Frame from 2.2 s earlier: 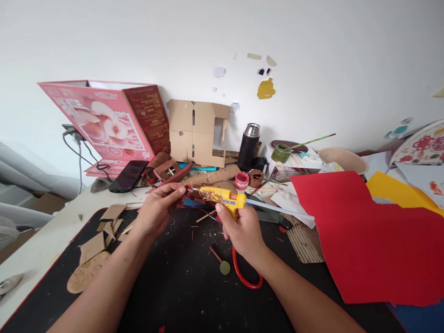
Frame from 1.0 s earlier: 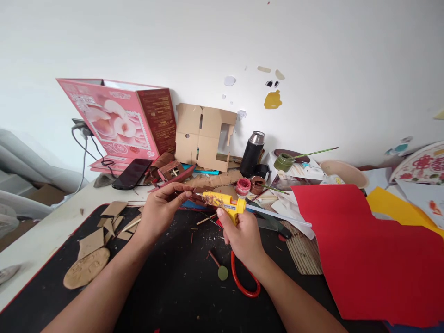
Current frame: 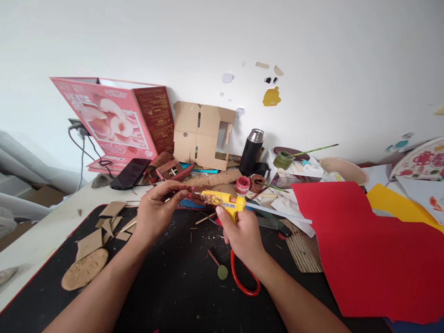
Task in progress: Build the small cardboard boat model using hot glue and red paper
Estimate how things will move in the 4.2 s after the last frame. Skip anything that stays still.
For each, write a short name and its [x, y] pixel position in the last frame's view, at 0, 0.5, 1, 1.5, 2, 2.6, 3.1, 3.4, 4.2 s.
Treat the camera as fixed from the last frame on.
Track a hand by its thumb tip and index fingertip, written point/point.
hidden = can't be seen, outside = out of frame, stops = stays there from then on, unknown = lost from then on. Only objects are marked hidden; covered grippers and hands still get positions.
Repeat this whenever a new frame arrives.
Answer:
yellow hot glue gun: [223, 200] [223, 200] [222, 200] [218, 204] [193, 233] [158, 219] [147, 237] [154, 241] [154, 241]
tiny brown cardboard strip: [191, 190] [191, 189] [191, 190] [185, 186] [149, 178] hidden hidden hidden [195, 211]
left hand: [188, 190]/[189, 190] [188, 190]/[188, 189] [188, 190]/[187, 190] [183, 186]/[182, 185] [145, 180]/[144, 177] [97, 202]/[113, 199] [122, 207]/[131, 205] [149, 205]/[152, 205] [199, 215]/[190, 218]
right hand: [217, 206]/[227, 231] [218, 205]/[228, 231] [217, 206]/[227, 231] [213, 210]/[222, 230] [185, 243]/[189, 238] [157, 224]/[162, 219] [142, 251]/[150, 232] [176, 220]/[174, 224] [199, 210]/[198, 209]

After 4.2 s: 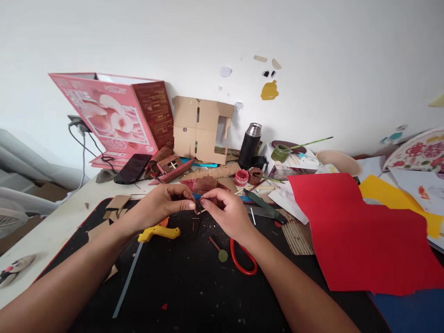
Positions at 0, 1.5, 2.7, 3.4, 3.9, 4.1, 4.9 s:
tiny brown cardboard strip: [197, 202] [205, 204] hidden [229, 181] [215, 196] [214, 197] [211, 197]
left hand: [201, 204]/[193, 208] [217, 202]/[201, 211] [217, 190]/[211, 172] [210, 189]/[215, 170] [200, 193]/[209, 175] [200, 193]/[212, 178] [204, 195]/[215, 171]
right hand: [200, 200]/[199, 200] [205, 202]/[205, 203] [234, 177]/[232, 180] [229, 182]/[228, 184] [218, 195]/[215, 194] [216, 197]/[214, 195] [213, 198]/[212, 199]

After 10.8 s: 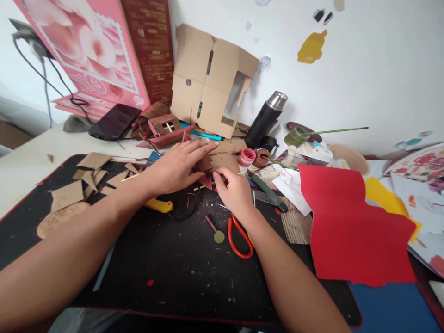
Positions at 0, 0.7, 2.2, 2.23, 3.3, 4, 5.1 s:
small brown and red cardboard boat model: [205, 168] [205, 168] [205, 163] [205, 163] [200, 156] [205, 158] [205, 155]
left hand: [204, 170]/[220, 145] [204, 170]/[221, 144] [205, 169]/[215, 141] [204, 169]/[215, 141] [199, 165]/[202, 136] [200, 166]/[207, 139] [192, 159]/[199, 153]
right hand: [215, 174]/[211, 176] [214, 174]/[210, 177] [229, 166]/[223, 169] [230, 166]/[223, 169] [223, 169]/[219, 171] stops

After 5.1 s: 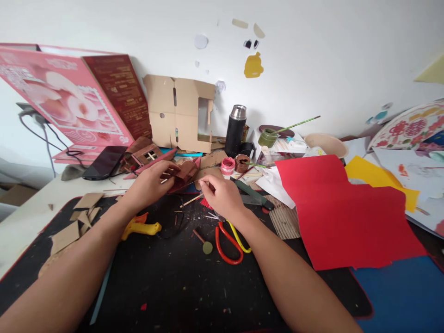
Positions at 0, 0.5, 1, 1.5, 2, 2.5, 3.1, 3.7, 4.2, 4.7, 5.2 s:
left hand: [173, 179]/[179, 172] [174, 179]/[180, 174] [180, 179]/[181, 178] [186, 185]/[187, 179] [189, 187]/[190, 163] [189, 187]/[190, 163] [189, 187]/[186, 158] stops
right hand: [202, 182]/[199, 187] [201, 184]/[198, 188] [198, 187]/[195, 189] [198, 186]/[196, 187] [198, 187]/[196, 188] [198, 188]/[196, 189] [199, 188]/[197, 188] [200, 192]/[199, 190] [201, 191]/[200, 190] [200, 190]/[198, 190] [201, 174]/[206, 178]

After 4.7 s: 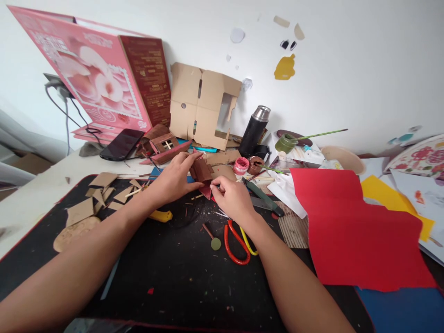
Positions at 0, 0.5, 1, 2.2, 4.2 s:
yellow hot glue gun: [159, 216] [159, 216] [159, 216] [159, 216] [135, 216]
left hand: [203, 183]/[204, 153] [202, 182]/[204, 153] [200, 180]/[204, 155] [191, 171]/[192, 159] [131, 219]/[145, 216]
right hand: [213, 186]/[211, 186] [221, 171]/[223, 175] [229, 167]/[229, 171] stops

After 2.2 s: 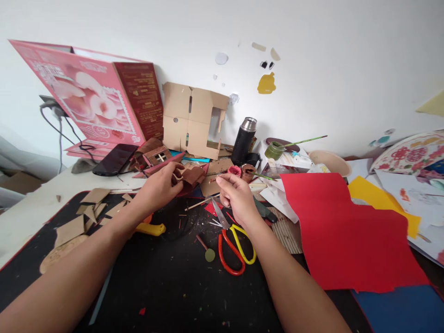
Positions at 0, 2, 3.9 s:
yellow hot glue gun: [148, 228] [128, 230] [130, 166]
small brown and red cardboard boat model: [192, 176] [186, 185] [186, 185]
left hand: [183, 182]/[184, 170] [123, 235]/[137, 231] [139, 181]/[147, 179]
right hand: [216, 177]/[218, 181] [216, 177]/[218, 181] [207, 181]/[210, 186]

